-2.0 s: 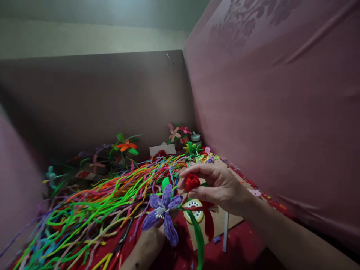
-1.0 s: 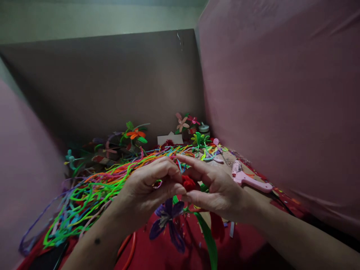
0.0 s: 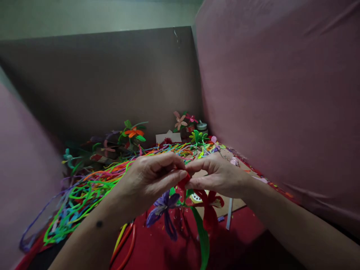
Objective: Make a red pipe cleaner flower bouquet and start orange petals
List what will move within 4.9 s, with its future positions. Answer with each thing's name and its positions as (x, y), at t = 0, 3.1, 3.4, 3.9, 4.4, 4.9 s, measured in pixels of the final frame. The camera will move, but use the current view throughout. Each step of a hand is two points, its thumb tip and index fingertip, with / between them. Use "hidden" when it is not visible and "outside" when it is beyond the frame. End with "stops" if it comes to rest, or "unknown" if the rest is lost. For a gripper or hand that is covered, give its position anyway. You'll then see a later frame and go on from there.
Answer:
red and purple pipe cleaner flower bouquet: (184, 206) (187, 203) (185, 197) (175, 182) (178, 187) (175, 189)
left hand: (187, 174)/(186, 178) (181, 208)/(184, 213) (172, 206)/(179, 213) (162, 203)/(168, 208) (166, 201)/(170, 204) (162, 203)/(168, 205)
right hand: (185, 188)/(181, 189) (193, 180)/(183, 171) (191, 167)/(184, 162) (176, 153)/(172, 148) (181, 156)/(178, 153) (183, 158)/(179, 153)

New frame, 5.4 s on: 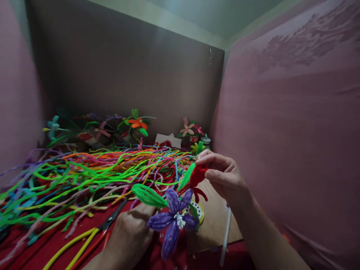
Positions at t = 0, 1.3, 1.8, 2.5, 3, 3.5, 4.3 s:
red and purple pipe cleaner flower bouquet: (177, 204) (177, 213) (176, 214) (177, 208) (176, 198) (170, 197) (151, 170)
left hand: (149, 217)/(155, 222) (156, 221)/(157, 232) (156, 220)/(161, 230) (155, 219)/(163, 226) (158, 215)/(160, 223) (159, 215)/(160, 223) (157, 201)/(153, 216)
right hand: (206, 175)/(201, 164) (202, 185)/(197, 175) (201, 190)/(201, 178) (197, 171)/(189, 170) (196, 161)/(186, 160) (220, 147)/(203, 147) (154, 201)/(156, 203)

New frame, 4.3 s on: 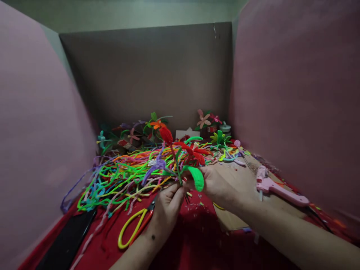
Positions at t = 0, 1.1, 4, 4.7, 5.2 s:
red and purple pipe cleaner flower bouquet: (175, 161) hidden (174, 133) stops
left hand: (185, 187)/(184, 199) (202, 217)/(206, 211) unknown

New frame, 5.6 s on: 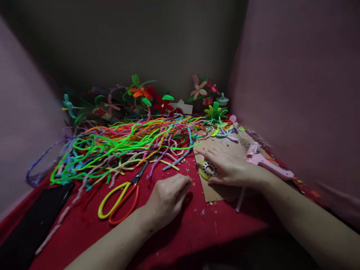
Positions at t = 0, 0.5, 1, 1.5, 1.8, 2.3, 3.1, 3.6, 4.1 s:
left hand: (187, 188)/(192, 187) (187, 189)/(189, 194) (155, 181)/(160, 175) (113, 200)/(120, 191) (120, 177)/(123, 172) (129, 138)/(128, 140) (120, 135)/(121, 138) (128, 137)/(126, 139) (135, 132)/(135, 132)
right hand: (210, 180)/(196, 152) (212, 180)/(196, 154) (207, 174)/(197, 154) (199, 171)/(192, 168) (166, 205)/(168, 207) (162, 213)/(163, 214) (160, 215)/(165, 215) (161, 218)/(165, 214) (160, 218)/(164, 214)

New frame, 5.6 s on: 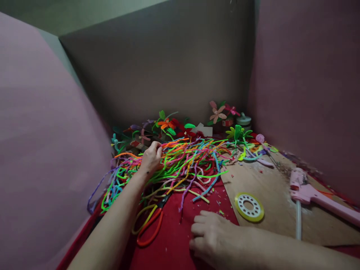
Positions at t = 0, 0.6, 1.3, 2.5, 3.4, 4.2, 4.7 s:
orange pipe cleaner: hidden hidden hidden (178, 149) (193, 167) (201, 182) (181, 169)
left hand: (161, 148)/(163, 148) (163, 157)/(165, 158) (168, 160)/(167, 159) (166, 162)/(163, 157) (177, 169)/(180, 155) (188, 191)/(192, 196) (184, 179)/(187, 179)
right hand: (197, 256)/(202, 255) (174, 152)/(171, 151) (176, 156)/(177, 157) (202, 139)/(195, 139) (193, 169)/(194, 169) (213, 158)/(209, 159) (193, 196)/(202, 211)

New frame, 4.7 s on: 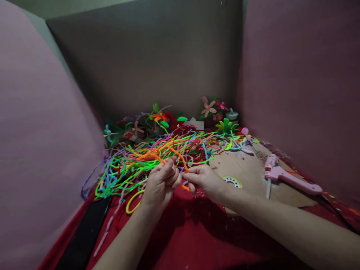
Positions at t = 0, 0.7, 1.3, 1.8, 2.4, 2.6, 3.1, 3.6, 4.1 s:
orange pipe cleaner: (172, 152) (168, 168) (159, 170) (166, 162) (167, 164) (168, 162) (173, 166) (183, 154) (183, 153)
left hand: (174, 160)/(177, 161) (163, 158)/(167, 163) (156, 155)/(162, 162) (185, 172)/(185, 172) (182, 174)/(181, 175) (179, 170)/(176, 179) (184, 173)/(182, 176) (193, 179)/(193, 182) (194, 182)/(189, 191)
right hand: (181, 175)/(189, 187) (180, 185)/(183, 190) (176, 192)/(180, 192) (181, 177)/(185, 181) (184, 185)/(188, 191) (180, 187)/(189, 193) (183, 184)/(184, 186) (186, 170)/(187, 171) (187, 173)/(189, 174)

